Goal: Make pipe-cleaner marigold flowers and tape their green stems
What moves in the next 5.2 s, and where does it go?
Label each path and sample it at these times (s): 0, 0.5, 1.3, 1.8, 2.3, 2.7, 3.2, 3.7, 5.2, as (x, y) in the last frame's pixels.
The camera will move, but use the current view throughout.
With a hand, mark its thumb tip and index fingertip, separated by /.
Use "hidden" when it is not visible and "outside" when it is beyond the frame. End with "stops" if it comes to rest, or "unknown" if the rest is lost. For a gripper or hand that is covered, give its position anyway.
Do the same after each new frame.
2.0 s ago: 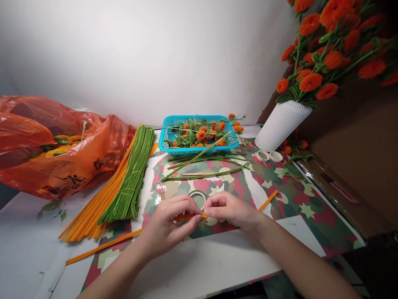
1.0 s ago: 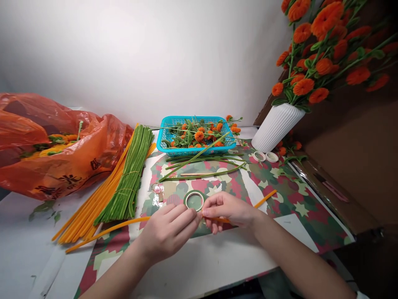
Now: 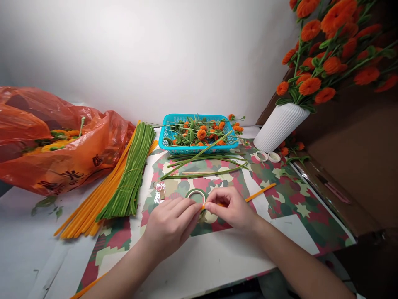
orange pipe cleaner: (203, 208) (203, 210) (200, 211) (203, 215) (202, 213) (202, 210) (202, 213) (204, 218) (201, 212)
left hand: (196, 210)/(201, 211) (199, 211)/(203, 210) (198, 210)/(194, 220) (196, 214)/(199, 219) (198, 212)/(193, 226) (202, 208)/(195, 225) (198, 214)/(192, 224) (194, 217)/(191, 227) (197, 214)/(194, 228)
right hand: (205, 206)/(207, 211) (203, 206)/(206, 210) (205, 212)/(203, 218) (204, 219)/(205, 221) (205, 213)/(205, 217) (209, 206)/(207, 213) (203, 216)/(211, 222) (203, 219)/(211, 229) (206, 216)/(210, 223)

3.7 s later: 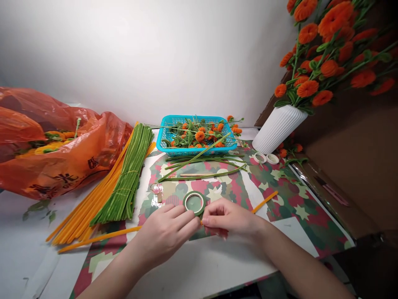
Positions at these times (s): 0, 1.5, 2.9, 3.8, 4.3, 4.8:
orange pipe cleaner: (202, 222) (199, 216) (270, 209) (279, 222) (280, 230) (277, 224)
wooden stick: (196, 174) (196, 174) hidden (201, 157) (197, 178) (202, 159)
green pipe-cleaner stem: (195, 158) (195, 158) (195, 158) (200, 154) (201, 181) (201, 181)
left hand: (192, 221)/(189, 231) (195, 218)/(192, 232) (196, 175)/(201, 183) (188, 166)/(189, 167) (188, 178)/(189, 182) (192, 175)/(193, 180)
right hand: (201, 223)/(209, 233) (205, 219)/(208, 227) (211, 186)/(207, 192) (222, 177)/(217, 185) (212, 187)/(213, 193) (217, 184)/(210, 184)

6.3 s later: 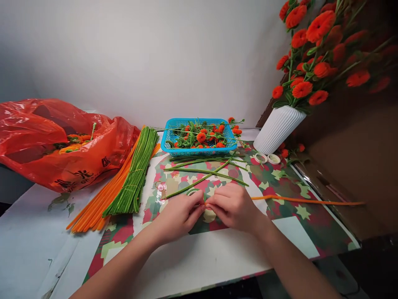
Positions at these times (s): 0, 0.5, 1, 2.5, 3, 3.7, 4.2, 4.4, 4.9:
orange pipe cleaner: (267, 197) (264, 189) (260, 189) (259, 190) (260, 188) (252, 192) (252, 187) (252, 191) (215, 197)
wooden stick: (208, 202) (219, 190) (217, 183) (224, 197) (210, 210) (209, 177) (209, 202) (212, 180) (210, 200)
left hand: (206, 207)/(199, 214) (204, 196)/(200, 209) (198, 192)/(193, 203) (199, 198)/(195, 214) (200, 209)/(189, 221) (195, 189)/(190, 205) (198, 203)/(187, 217) (194, 190)/(188, 206) (196, 201)/(185, 215)
right hand: (211, 202)/(212, 210) (210, 204)/(207, 209) (209, 203)/(206, 206) (206, 206)/(208, 209) (204, 205)/(209, 208) (208, 198)/(205, 201) (206, 200)/(212, 205) (209, 196)/(208, 201) (206, 198)/(215, 205)

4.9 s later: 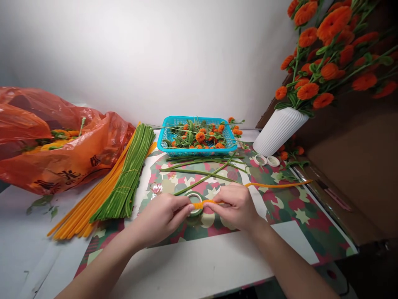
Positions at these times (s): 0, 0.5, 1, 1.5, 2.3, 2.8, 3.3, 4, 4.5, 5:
orange pipe cleaner: (215, 202) (204, 225) (202, 201) (202, 189) (203, 187) (203, 216) (200, 185) (198, 194) (199, 199) (195, 212)
wooden stick: (208, 204) (222, 231) (218, 196) (211, 187) (210, 184) (213, 217) (208, 182) (206, 193) (208, 198) (203, 212)
left hand: (193, 206)/(181, 221) (195, 218)/(184, 238) (190, 200)/(184, 221) (187, 194)/(181, 210) (188, 193)/(181, 211) (192, 213)/(179, 229) (189, 190)/(178, 208) (187, 197)/(177, 212) (185, 200)/(169, 215) (182, 215)/(169, 228)
right hand: (205, 203)/(214, 210) (205, 217)/(221, 219) (211, 203)/(217, 217) (211, 198)/(214, 207) (215, 193)/(212, 197) (210, 208)/(216, 211) (218, 193)/(208, 188) (211, 194)/(209, 199) (213, 198)/(212, 196) (210, 207)/(209, 211)

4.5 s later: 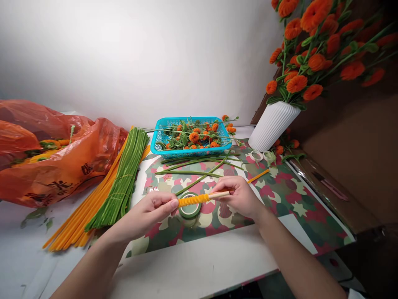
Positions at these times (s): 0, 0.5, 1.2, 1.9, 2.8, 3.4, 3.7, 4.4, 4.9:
orange pipe cleaner: (195, 199) (192, 213) (200, 190) (202, 191) (201, 190) (198, 198) (198, 202) (188, 211) (194, 216)
wooden stick: (204, 198) (199, 212) (204, 188) (206, 187) (206, 187) (210, 191) (212, 194) (210, 204) (207, 218)
left hand: (180, 202)/(165, 218) (178, 217)/(167, 231) (186, 202)/(179, 218) (186, 208)/(186, 220) (184, 203)/(180, 219) (190, 205)/(182, 223) (193, 205)/(188, 222) (200, 205)/(184, 225) (199, 216)/(176, 223)
right hand: (209, 197)/(208, 196) (206, 207)/(205, 211) (215, 184)/(211, 187) (215, 181)/(216, 178) (213, 181)/(210, 184) (202, 197)/(198, 200) (203, 201)/(197, 204) (201, 211)/(197, 215) (207, 207)/(209, 209)

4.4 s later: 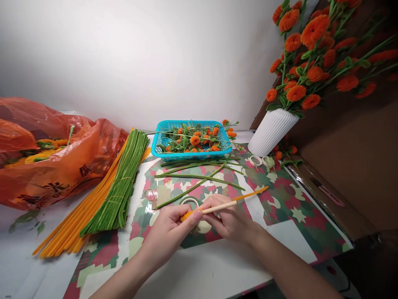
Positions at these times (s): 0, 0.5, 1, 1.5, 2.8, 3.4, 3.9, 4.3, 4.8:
orange pipe cleaner: (188, 216) (195, 221) (188, 208) (192, 219) (184, 199) (186, 199) (186, 214) (187, 199) (187, 205)
wooden stick: (211, 209) (208, 223) (202, 202) (211, 220) (197, 195) (196, 197) (196, 216) (194, 198) (193, 205)
left hand: (201, 210)/(185, 231) (200, 221)/(176, 228) (196, 204)/(178, 223) (198, 215)/(180, 234) (186, 198)/(167, 219) (185, 197)/(165, 214) (188, 212)/(165, 224) (183, 196)/(169, 217) (185, 205)/(162, 217)
right hand: (202, 216)/(198, 220) (208, 212)/(210, 214) (203, 210)/(199, 207) (203, 215)/(207, 219) (201, 212)/(210, 224) (203, 206)/(211, 215) (203, 204)/(216, 212) (208, 206)/(212, 215) (204, 200)/(213, 206)

